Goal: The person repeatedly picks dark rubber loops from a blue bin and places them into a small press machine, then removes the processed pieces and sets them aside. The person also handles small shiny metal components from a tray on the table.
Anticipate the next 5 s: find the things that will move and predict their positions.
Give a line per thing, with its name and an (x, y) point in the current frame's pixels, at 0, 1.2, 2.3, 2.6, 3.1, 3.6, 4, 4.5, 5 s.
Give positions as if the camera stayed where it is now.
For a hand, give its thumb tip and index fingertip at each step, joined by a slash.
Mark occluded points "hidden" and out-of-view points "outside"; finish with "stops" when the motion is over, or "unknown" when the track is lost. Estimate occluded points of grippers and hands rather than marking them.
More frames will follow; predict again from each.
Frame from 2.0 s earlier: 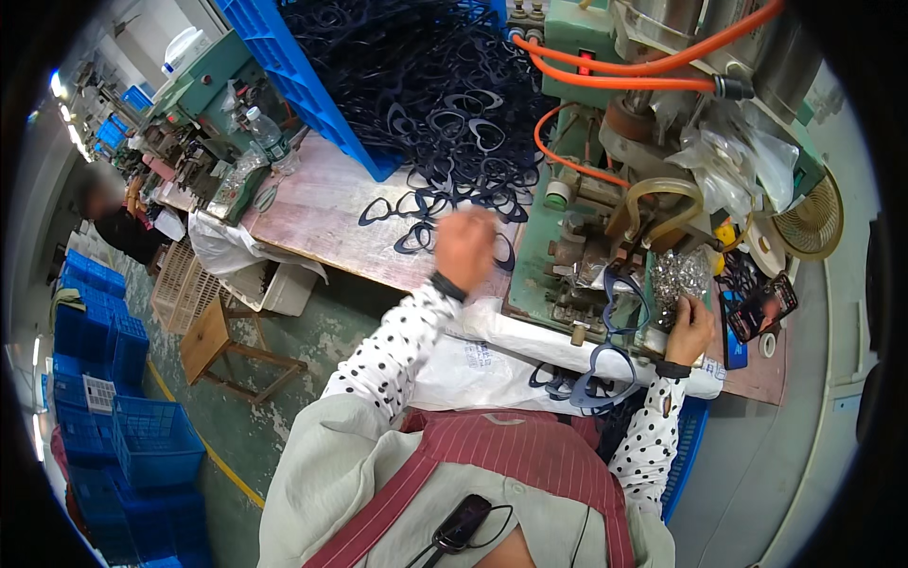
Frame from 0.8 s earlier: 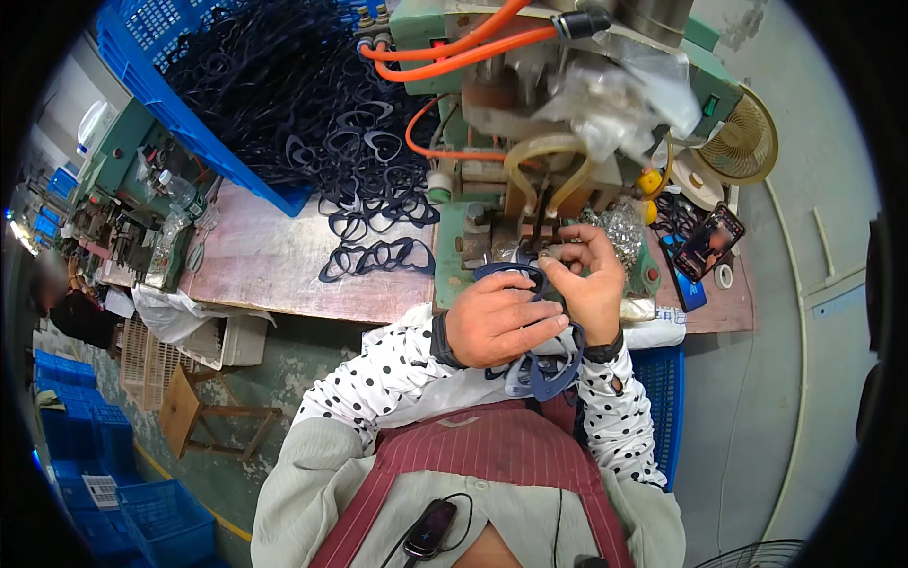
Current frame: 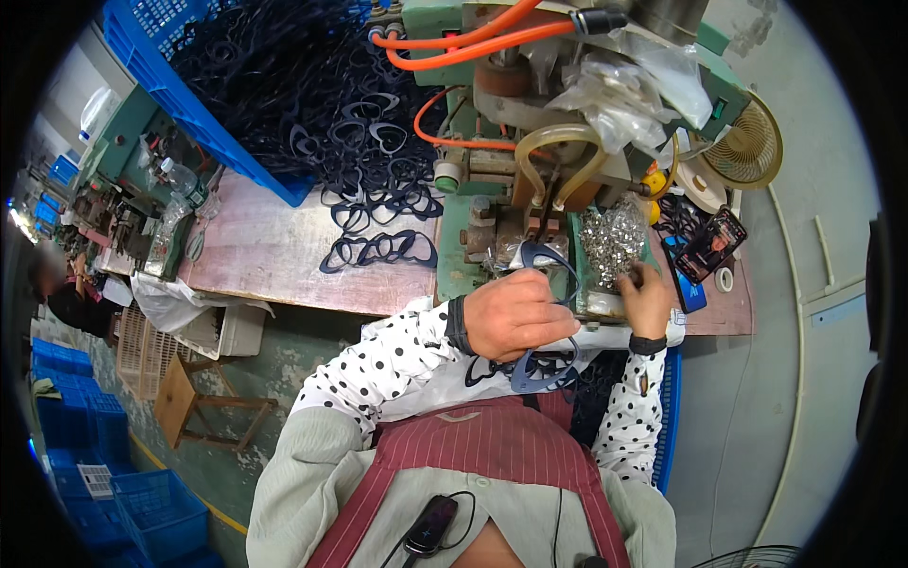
navy heart-shaped glasses frame: (366, 214) (358, 226) (548, 316) (548, 316) (544, 317) (544, 317) (544, 317) (544, 317) hidden
navy heart-shaped glasses frame: hidden hidden (391, 249) (391, 249) (391, 249) (387, 250) (367, 252) (414, 231) (419, 163)
left hand: (537, 339)/(573, 324) (361, 239)/(335, 248) (536, 334)/(563, 316) (546, 336)/(568, 311) (508, 338)/(524, 325) (390, 246)/(388, 258) (368, 219)/(356, 215) (394, 229)/(398, 215) (432, 175)/(450, 160)
right hand: (623, 278)/(635, 265) (622, 255)/(625, 250) (610, 232)/(629, 214) (613, 257)/(624, 246) (624, 257)/(628, 255) (626, 257)/(628, 253) (593, 247)/(593, 231) (541, 244)/(566, 215) (539, 244)/(569, 212)

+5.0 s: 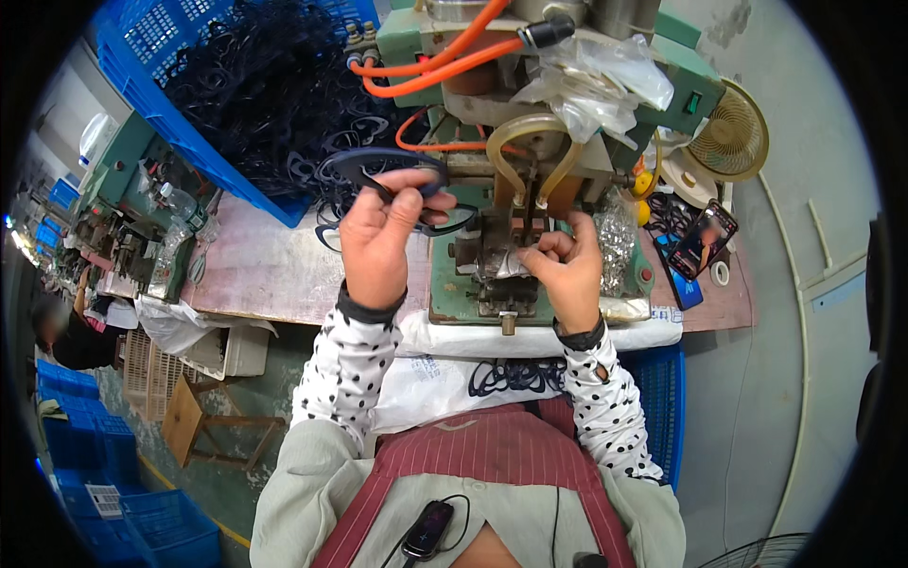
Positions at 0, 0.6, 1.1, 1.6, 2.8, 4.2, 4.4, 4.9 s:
navy heart-shaped glasses frame: (397, 182) (532, 319) (532, 322) (486, 322) hidden hidden hidden hidden
navy heart-shaped glasses frame: hidden (362, 286) (362, 286) (361, 299) (387, 254) (443, 325) (442, 326) (454, 331)
left hand: (409, 192)/(426, 176) (519, 334)/(546, 319) (516, 340)/(538, 324) (353, 341)/(353, 323) (388, 253)/(389, 231) (441, 328)/(441, 305) (439, 327)/(440, 306) (462, 331)/(474, 318)
right hand: (521, 250)/(551, 217) (624, 254)/(633, 243) (601, 266)/(606, 267) (603, 262)/(607, 261) (514, 249)/(546, 216) (593, 260)/(598, 262) (594, 259)/(598, 260) (603, 261)/(607, 254)

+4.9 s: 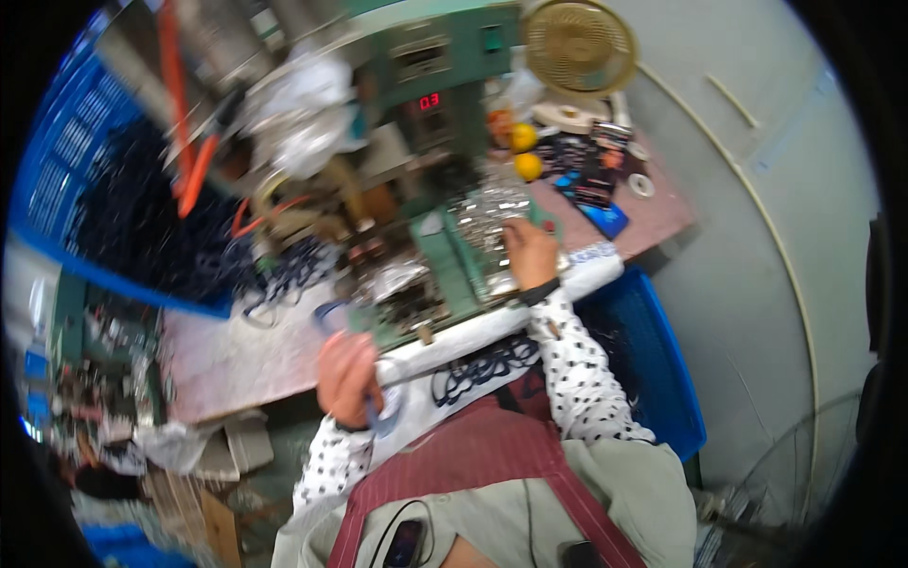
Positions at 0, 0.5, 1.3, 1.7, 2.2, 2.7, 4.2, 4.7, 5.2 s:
navy heart-shaped glasses frame: (356, 366) (425, 331) (425, 335) (425, 335) (425, 335) (425, 335) hidden hidden hidden
bunch of navy glasses frames: hidden hidden hidden (237, 249) (316, 318) (309, 307) stops
navy heart-shaped glasses frame: hidden hidden hidden hidden hidden (261, 309) (268, 321) (283, 324) (326, 351)
left hand: (373, 361)/(373, 346) (441, 337)/(446, 316) (351, 300)/(330, 275) (283, 255)/(267, 256) (299, 302)/(300, 276) (269, 308)/(269, 295) (282, 307)/(284, 290) (295, 320)/(299, 309) (314, 343)/(311, 328)
right hand: (507, 231)/(509, 223) (515, 228)/(514, 223) (517, 235)/(519, 230) (513, 236)/(515, 234) (502, 233)/(503, 232) (451, 239)/(445, 229) (487, 210)/(512, 170) (605, 174)/(619, 175) (487, 260)/(490, 233)

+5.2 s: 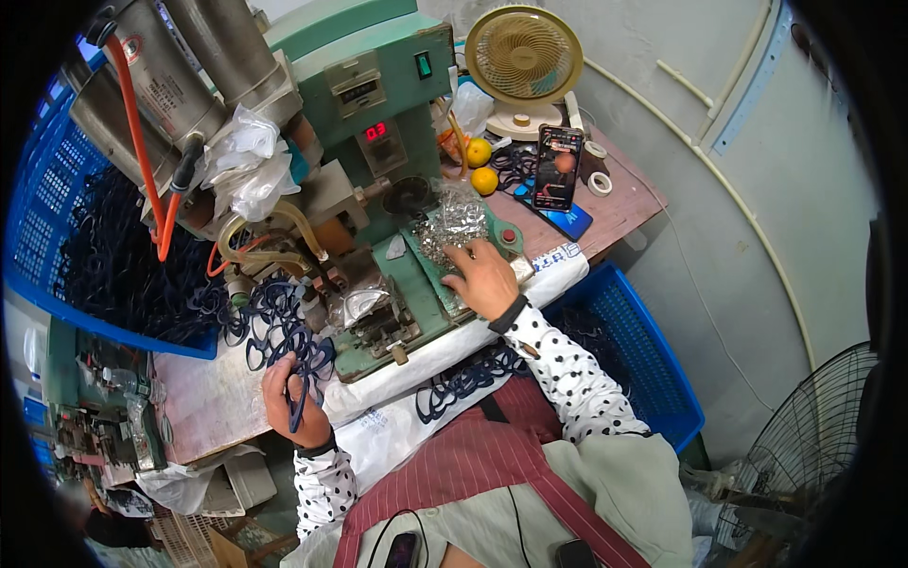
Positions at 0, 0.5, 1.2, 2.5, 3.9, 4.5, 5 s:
navy heart-shaped glasses frame: (302, 381) (402, 357) (406, 346) (401, 351) hidden hidden hidden
navy heart-shaped glasses frame: hidden hidden hidden (267, 342) (397, 352) (395, 354) (387, 352)
left hand: (290, 374)/(286, 360) (405, 365)/(413, 345) (411, 359)/(413, 332) (269, 331)/(261, 326) (398, 370)/(407, 361) (391, 371)/(404, 361) (392, 371)/(376, 347)
right hand: (448, 277)/(448, 250) (464, 248)/(466, 242) (483, 231)/(482, 224) (388, 297)/(380, 275) (456, 257)/(460, 246) (461, 251)/(467, 249) (467, 239)/(469, 237)

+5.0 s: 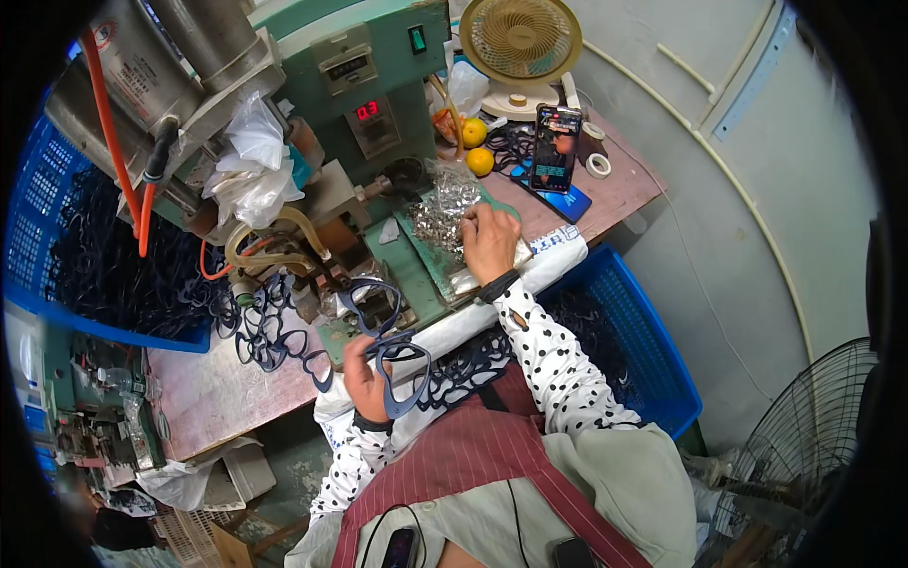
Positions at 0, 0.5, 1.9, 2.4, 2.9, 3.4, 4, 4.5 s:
navy heart-shaped glasses frame: (394, 352) (389, 375) (307, 453) (289, 414) (226, 409) (247, 293) (410, 332) (405, 335)
left hand: (388, 358)/(371, 333) (339, 359)/(378, 350) (296, 451)/(313, 439) (298, 419)/(299, 405) (250, 382)/(245, 358) (248, 299)/(250, 278) (399, 346)/(409, 325) (396, 344)/(403, 323)
right hand: (463, 220)/(465, 218) (459, 223)/(458, 223) (443, 242)/(434, 235) (443, 242)/(436, 234) (400, 251)/(401, 221) (357, 281)/(361, 235) (415, 223)/(420, 190) (465, 233)/(472, 213)

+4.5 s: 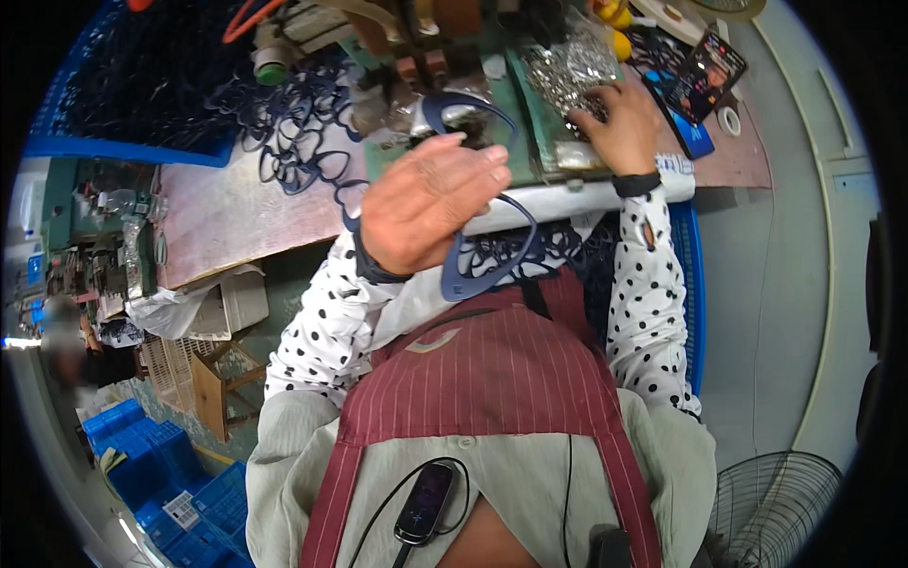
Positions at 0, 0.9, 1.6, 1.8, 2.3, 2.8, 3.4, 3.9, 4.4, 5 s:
navy heart-shaped glasses frame: (480, 192) (437, 192) (437, 192) (437, 192) (437, 192) (437, 192) hidden hidden hidden hidden
navy heart-shaped glasses frame: (342, 187) (342, 187) (342, 187) (342, 187) (342, 187) (357, 183) (275, 91) (460, 203) (492, 184) (467, 195)
left hand: (479, 197)/(506, 172) (491, 306)/(484, 289) (541, 267)/(550, 260) (497, 309)/(505, 301) (469, 321)/(486, 315) (346, 160)/(334, 182) (289, 94)/(298, 76) (456, 215)/(480, 204) (475, 205)/(508, 174) (384, 168)/(376, 137)
right hand: (578, 109)/(593, 92) (580, 90)/(587, 86) (581, 90)/(585, 89) (582, 93)/(586, 92) (595, 94)/(602, 89) (597, 99)/(601, 94) (470, 96)/(481, 57) (453, 95)/(487, 43) (599, 98)/(605, 83) (579, 103)/(582, 97)

